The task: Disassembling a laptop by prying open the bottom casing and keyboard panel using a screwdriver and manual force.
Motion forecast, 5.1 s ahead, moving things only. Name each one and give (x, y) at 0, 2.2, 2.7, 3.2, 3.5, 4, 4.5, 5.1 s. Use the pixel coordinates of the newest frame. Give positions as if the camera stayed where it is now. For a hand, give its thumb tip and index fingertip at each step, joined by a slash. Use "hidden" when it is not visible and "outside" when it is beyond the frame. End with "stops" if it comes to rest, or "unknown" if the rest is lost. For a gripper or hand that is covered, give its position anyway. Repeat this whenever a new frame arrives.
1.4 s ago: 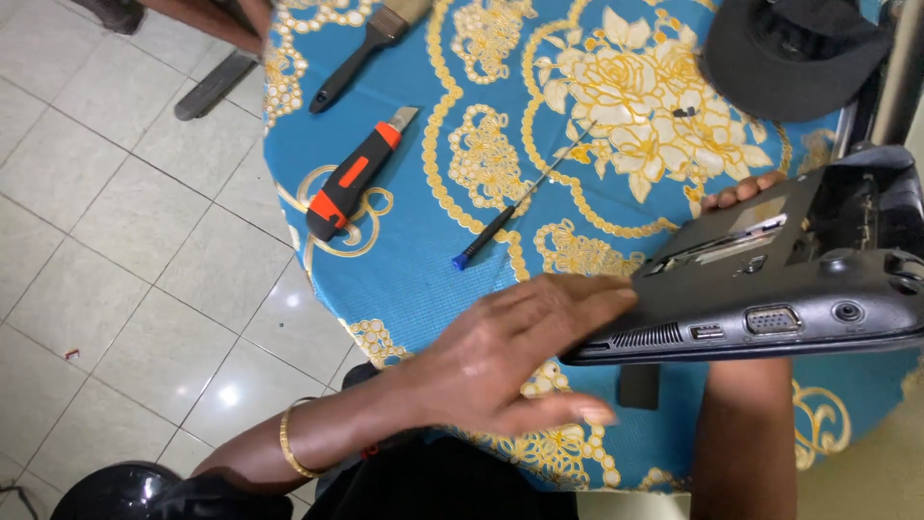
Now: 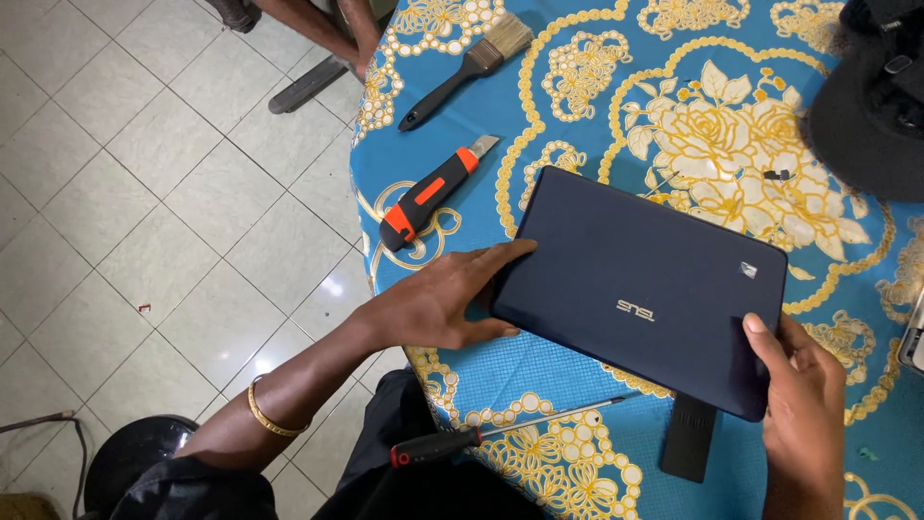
dark blue ASUS laptop: (640, 289) (639, 281) (634, 276) (639, 286) (648, 285) (664, 248) (675, 217) (670, 220)
left hand: (516, 335)/(534, 241) (530, 258)/(497, 264) (511, 238)/(515, 235) (490, 225)/(527, 233) (474, 226)/(525, 213) (511, 251)/(526, 220) (530, 266)/(532, 232) (526, 271)/(539, 250)

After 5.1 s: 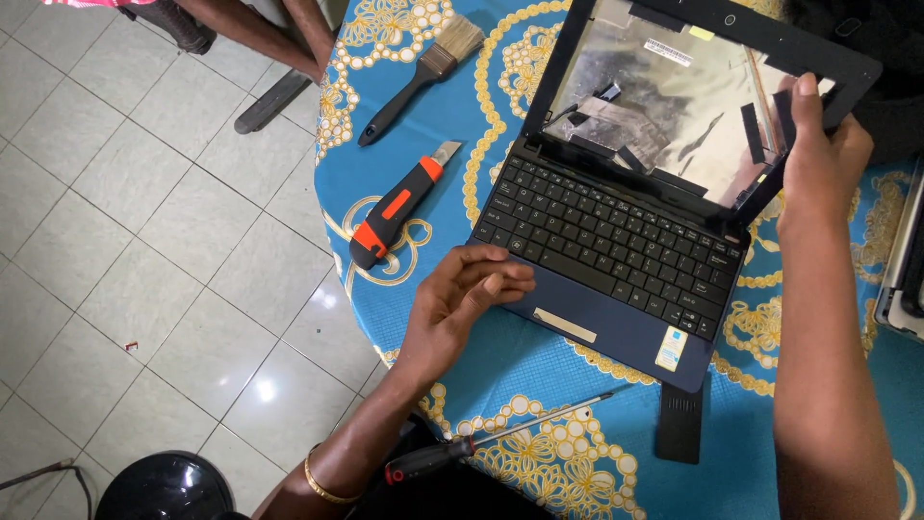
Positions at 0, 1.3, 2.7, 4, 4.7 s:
dark blue ASUS laptop: (635, 209) (639, 205) (671, 208) (674, 209) (628, 210)
thin black screwdriver with blue cap: hidden hidden (255, 308) (300, 288) (332, 281)
left hand: (494, 280)/(506, 257) (491, 274)/(461, 245) (133, 265)/(173, 258) (184, 269)/(226, 250) (221, 261)/(260, 253)
right hand: (802, 91)/(794, 92) (794, 179)/(781, 179) (906, 176)/(875, 143) (899, 144)/(880, 205) (807, 155)/(798, 201)

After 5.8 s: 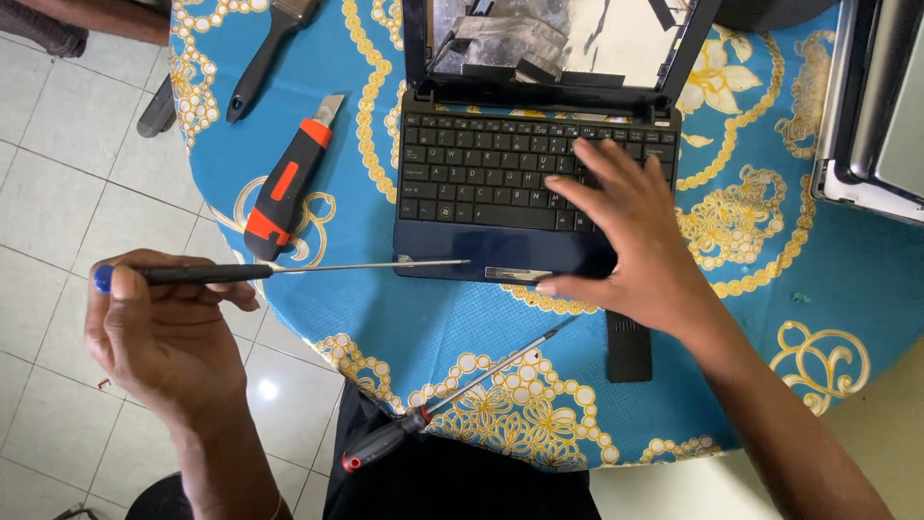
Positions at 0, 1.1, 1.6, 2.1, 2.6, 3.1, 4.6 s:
dark blue ASUS laptop: (537, 144) (530, 136) (536, 134) (533, 131) (537, 122) (540, 111) (552, 116)
thin black screwdriver with blue cap: (263, 270) (292, 293) (242, 258) (231, 233) (239, 258) (279, 252) (360, 238)
left hand: (126, 273)/(184, 275) (196, 291)/(228, 275) (120, 274)/(158, 271) (153, 243)/(158, 239) (243, 247)/(261, 248) (308, 265)/(308, 249) (450, 89)/(405, 107)
right hand: (542, 274)/(556, 176) (530, 271)/(526, 201) (514, 276)/(524, 212) (509, 213)/(520, 178) (484, 152)/(500, 102) (466, 119)/(487, 99) (496, 76)/(514, 121)

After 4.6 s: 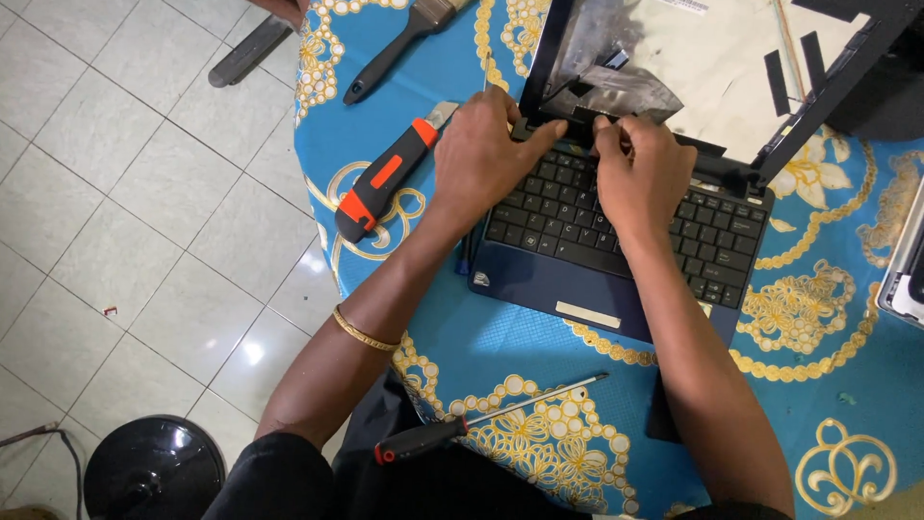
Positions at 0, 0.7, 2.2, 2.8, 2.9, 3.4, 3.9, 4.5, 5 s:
dark blue ASUS laptop: (650, 173) (650, 181) (635, 185) (649, 177) (650, 180) (644, 182) (643, 184) (638, 194) (637, 193)
left hand: (562, 125)/(511, 130) (557, 147)/(514, 127) (543, 121)/(534, 107) (529, 129)/(523, 118) (529, 128)/(523, 116) (549, 110)/(526, 132) (537, 84)/(492, 133) (518, 91)/(524, 134) (530, 202)/(567, 176)
right hand: (602, 121)/(608, 167) (604, 116)/(606, 162) (749, 164)/(765, 166) (561, 160)/(556, 157) (559, 162)/(555, 157) (565, 152)/(560, 158) (541, 179)/(550, 177) (507, 213)/(564, 176) (573, 238)/(628, 198)

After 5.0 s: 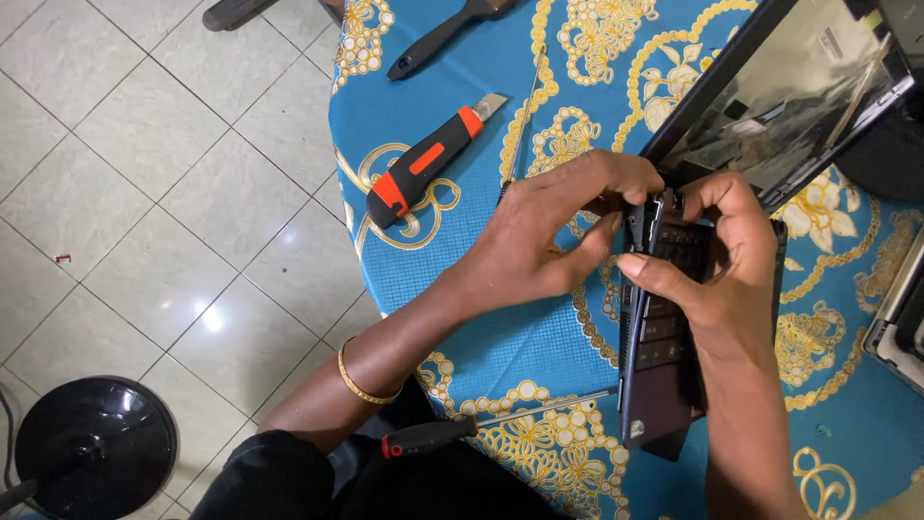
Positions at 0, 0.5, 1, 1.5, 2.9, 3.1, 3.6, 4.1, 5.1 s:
dark blue ASUS laptop: (707, 224) (730, 258) (732, 268) (708, 250) (694, 260) (683, 259) (690, 246) (690, 230) (686, 232)
thin black screwdriver with blue cap: (510, 176) (510, 176) (510, 176) (500, 196) (439, 200) (443, 215) (428, 297) (434, 284) (425, 301)
left hand: (597, 217)/(647, 199) (663, 311)/(674, 249) (633, 269)/(647, 246) (470, 241)/(468, 226) (422, 151)/(365, 178) (435, 171)/(369, 183) (401, 287)/(380, 311) (404, 274)/(370, 310) (413, 320)/(393, 306)
right hand: (627, 258)/(685, 226) (659, 283)/(703, 236) (641, 276)/(683, 238) (621, 274)/(664, 243) (569, 295)/(619, 263) (552, 293)/(593, 281) (551, 251)/(600, 256) (559, 232)/(602, 235) (558, 220)/(604, 230)

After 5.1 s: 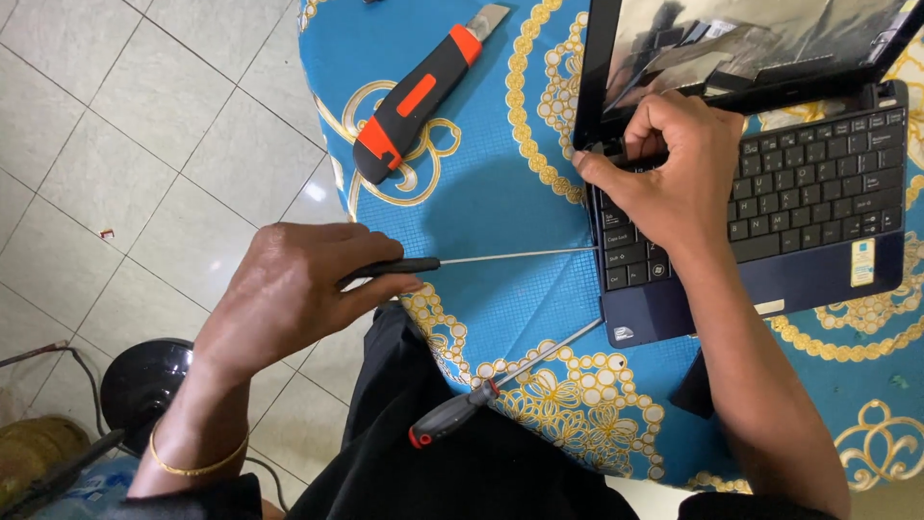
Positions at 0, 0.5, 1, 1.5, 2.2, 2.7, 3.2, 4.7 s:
dark blue ASUS laptop: (744, 159) (744, 166) (747, 173) (750, 174) (752, 177) (748, 175) (748, 179) (756, 177)
thin black screwdriver with blue cap: (430, 263) (454, 238) (455, 281) (437, 308) (427, 322) (434, 316) (473, 329) (564, 277)
left hand: (416, 286)/(394, 271) (450, 247)/(398, 252) (450, 293)/(404, 305) (430, 323)/(395, 338) (419, 334)/(362, 355) (429, 329)/(406, 337) (469, 338)/(422, 348) (564, 283)/(517, 285)

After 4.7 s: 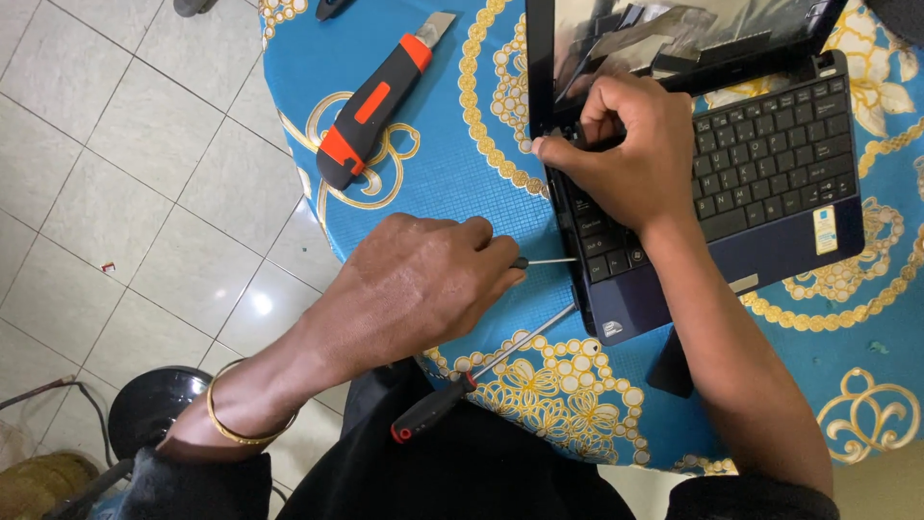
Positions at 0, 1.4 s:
dark blue ASUS laptop: (696, 152) (689, 103)
thin black screwdriver with blue cap: (520, 263) (467, 269)
left hand: (520, 268)/(476, 275) (467, 291)/(445, 307)
right hand: (542, 144)/(601, 149) outside

